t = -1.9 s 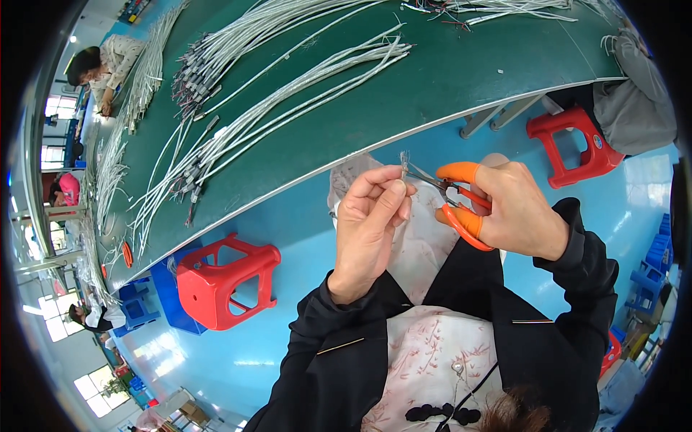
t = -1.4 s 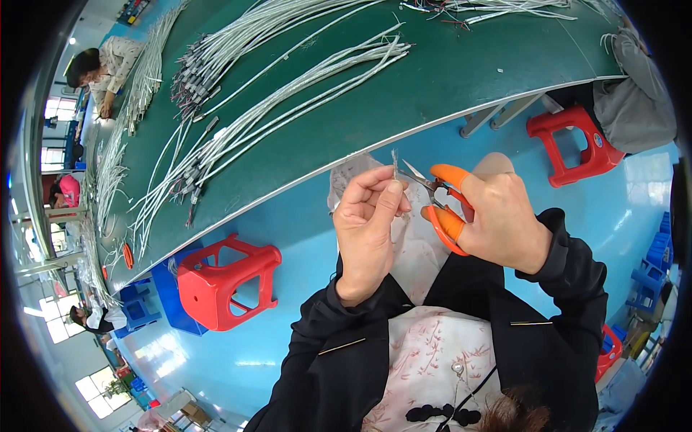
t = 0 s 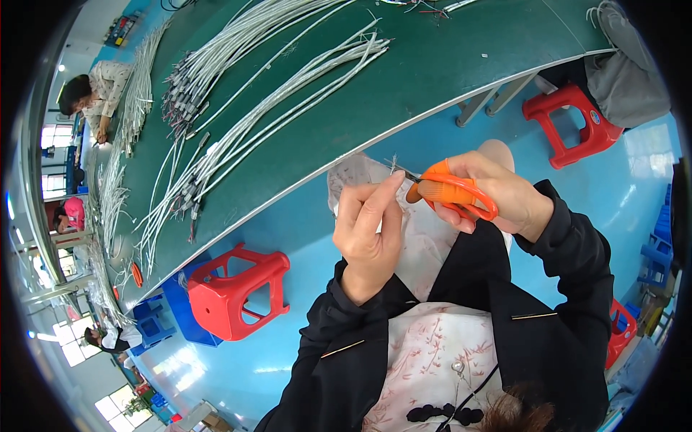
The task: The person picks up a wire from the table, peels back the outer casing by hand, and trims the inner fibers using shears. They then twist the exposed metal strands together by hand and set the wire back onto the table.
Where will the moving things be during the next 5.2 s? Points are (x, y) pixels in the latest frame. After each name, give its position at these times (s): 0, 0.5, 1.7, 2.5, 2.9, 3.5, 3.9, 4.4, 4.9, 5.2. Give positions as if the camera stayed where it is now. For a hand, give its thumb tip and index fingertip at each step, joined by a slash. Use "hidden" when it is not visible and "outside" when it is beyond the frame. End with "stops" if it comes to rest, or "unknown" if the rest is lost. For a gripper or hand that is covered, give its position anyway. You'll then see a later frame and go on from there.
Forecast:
orange-handled shears: (441, 189) (436, 193) (434, 210) (427, 205) (489, 128) (449, 34) (437, 39) stops
grey wire: (394, 173) (388, 171) (384, 188) (377, 186) (362, 186) (381, 151) (382, 141) (394, 185) (394, 196) (397, 199)
left hand: (391, 192)/(397, 178) (385, 192)/(387, 172) (376, 199)/(371, 185) (369, 191)/(371, 173) (346, 185)/(343, 164) (371, 163)/(368, 142) (376, 153)/(367, 134) (370, 160)/(342, 127) (369, 170)/(365, 156) (367, 165)/(366, 159)
right hand: (436, 190)/(419, 200) (424, 190)/(406, 201) (438, 185)/(428, 228) (429, 186)/(417, 219) (482, 108)/(459, 116) (455, 38)/(440, 6) (433, 129)/(415, 120) (406, 166)/(388, 163) (406, 185)/(392, 178) (404, 187)/(393, 183)

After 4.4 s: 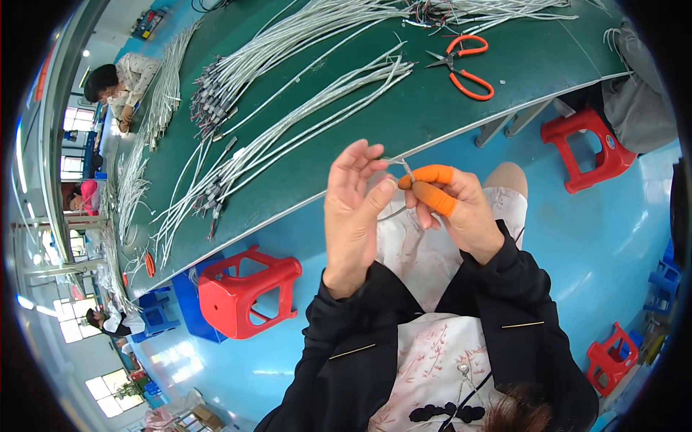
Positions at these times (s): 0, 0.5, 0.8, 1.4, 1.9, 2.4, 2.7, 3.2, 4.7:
grey wire: (409, 204) (408, 214) (411, 217) (408, 218) (415, 225) (388, 210) (365, 221) (366, 229) (370, 239)
left hand: (389, 180)/(365, 146) (387, 188)/(384, 175) (386, 184)/(385, 178) (382, 190)/(382, 181) (384, 191)/(386, 182) (351, 199)/(334, 173) (335, 203)/(320, 186) (336, 202)/(328, 193) (340, 215)/(339, 209)
right hand: (422, 187)/(405, 183) (420, 205)/(407, 197) (418, 206)/(408, 201) (418, 208)/(417, 198) (418, 214)/(417, 203) (401, 197)/(401, 185) (377, 208)/(377, 193) (376, 217)/(375, 202) (377, 227)/(371, 212)

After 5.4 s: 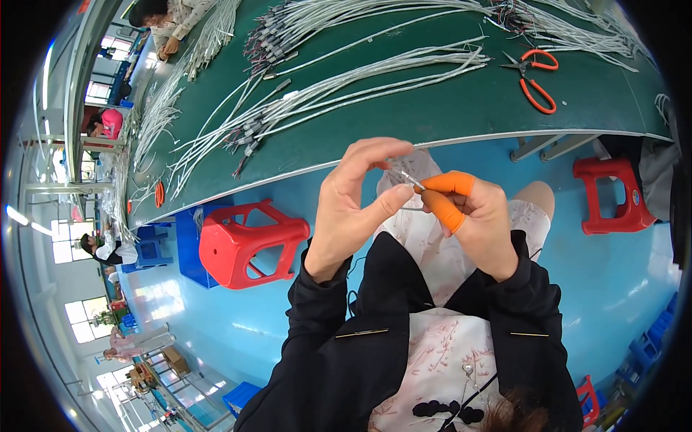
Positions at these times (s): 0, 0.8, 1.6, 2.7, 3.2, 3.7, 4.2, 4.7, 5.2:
grey wire: (419, 210) (405, 199) (393, 205) (396, 208) (426, 187) (422, 177) (422, 179) (425, 188) (430, 202)
left hand: (404, 184)/(404, 154) (417, 188)/(426, 180) (423, 202)/(428, 187) (423, 205)/(418, 184) (420, 225)/(422, 211) (415, 227)/(418, 223) (415, 228)/(419, 226) (410, 211)/(417, 208) (423, 214)/(422, 200)
right hand: (431, 199)/(422, 184) (446, 180)/(435, 183) (436, 204)/(431, 197) (447, 202)/(442, 192) (439, 214)/(440, 203) (436, 218)/(433, 205) (434, 220)/(431, 210) (438, 217)/(435, 205) (438, 216)/(437, 207)

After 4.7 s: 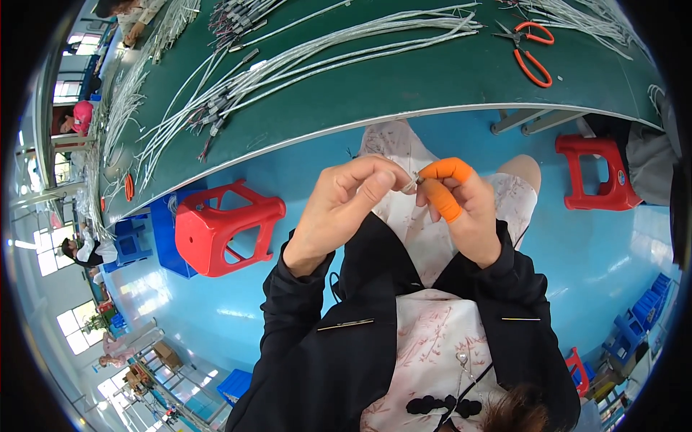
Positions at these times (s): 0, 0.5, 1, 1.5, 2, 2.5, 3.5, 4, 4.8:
grey wire: (413, 161) (418, 176) (420, 173) (390, 190) (410, 182) (415, 175) (382, 230) (364, 259) (409, 190)
left hand: (397, 188)/(404, 184) (411, 190)/(409, 175) (408, 177)/(411, 171) (405, 186)/(404, 163) (404, 189)/(405, 177) (396, 175)/(399, 171) (304, 211)/(305, 217) (342, 266)/(348, 261) (384, 194)/(402, 197)
right hand: (427, 193)/(423, 180) (427, 192)/(426, 182) (433, 187)/(429, 181) (433, 186)/(428, 179) (420, 193)/(424, 180) (413, 189)/(426, 173) (349, 196)/(341, 184) (375, 257)/(372, 249) (418, 200)/(404, 207)

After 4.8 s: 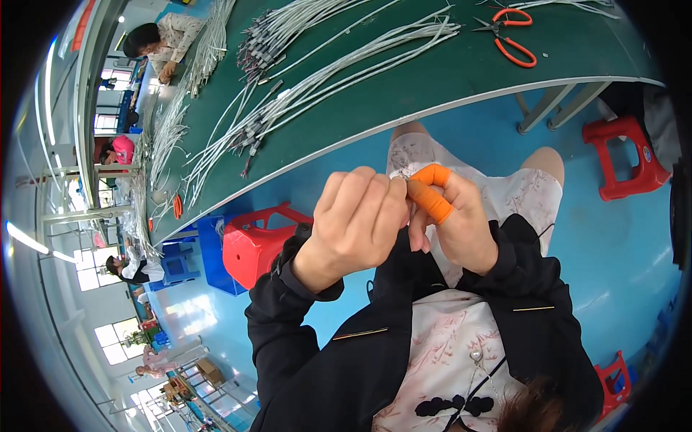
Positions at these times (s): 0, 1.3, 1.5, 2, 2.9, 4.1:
grey wire: (407, 178) hidden hidden (412, 187) (394, 193) (450, 181)
left hand: (385, 184)/(397, 182) (368, 201)/(374, 198) (365, 210)/(372, 206) (402, 196)/(402, 187) (423, 182)/(424, 170) (438, 166)/(447, 170)
right hand: (416, 187)/(407, 196) (403, 193)/(401, 183) (405, 208)/(398, 200) (422, 196)/(411, 203) (441, 182)/(435, 173) (462, 165)/(454, 151)

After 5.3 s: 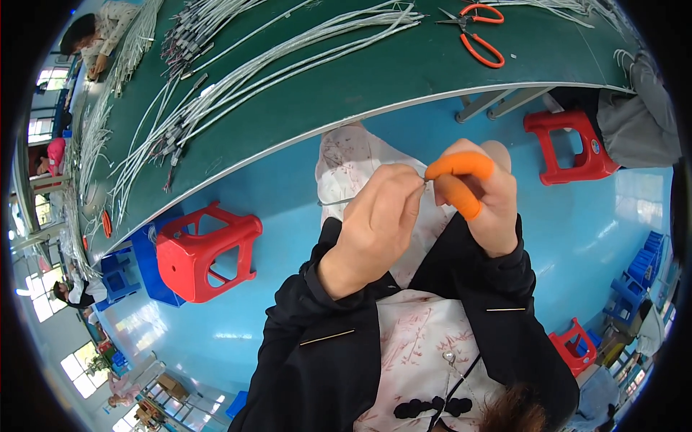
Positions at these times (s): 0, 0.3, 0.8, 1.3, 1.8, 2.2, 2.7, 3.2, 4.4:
grey wire: (346, 200) (342, 196) (345, 194) (421, 185) (397, 178) (388, 169) (392, 170) (400, 172) (402, 173)
left hand: (414, 184)/(418, 178) (401, 182)/(405, 178) (408, 186)/(412, 183) (409, 187)/(407, 181) (388, 162)/(396, 170) (379, 158)/(387, 166) (378, 158)/(387, 164) (387, 168)/(390, 165) (390, 166)/(392, 165)
right hand: (442, 181)/(433, 173) (455, 174)/(445, 162) (438, 192)/(432, 179) (447, 182)/(430, 173) (435, 191)/(422, 165) (441, 184)/(429, 160) (432, 185)/(419, 162) (432, 185)/(417, 160) (426, 188)/(420, 154)

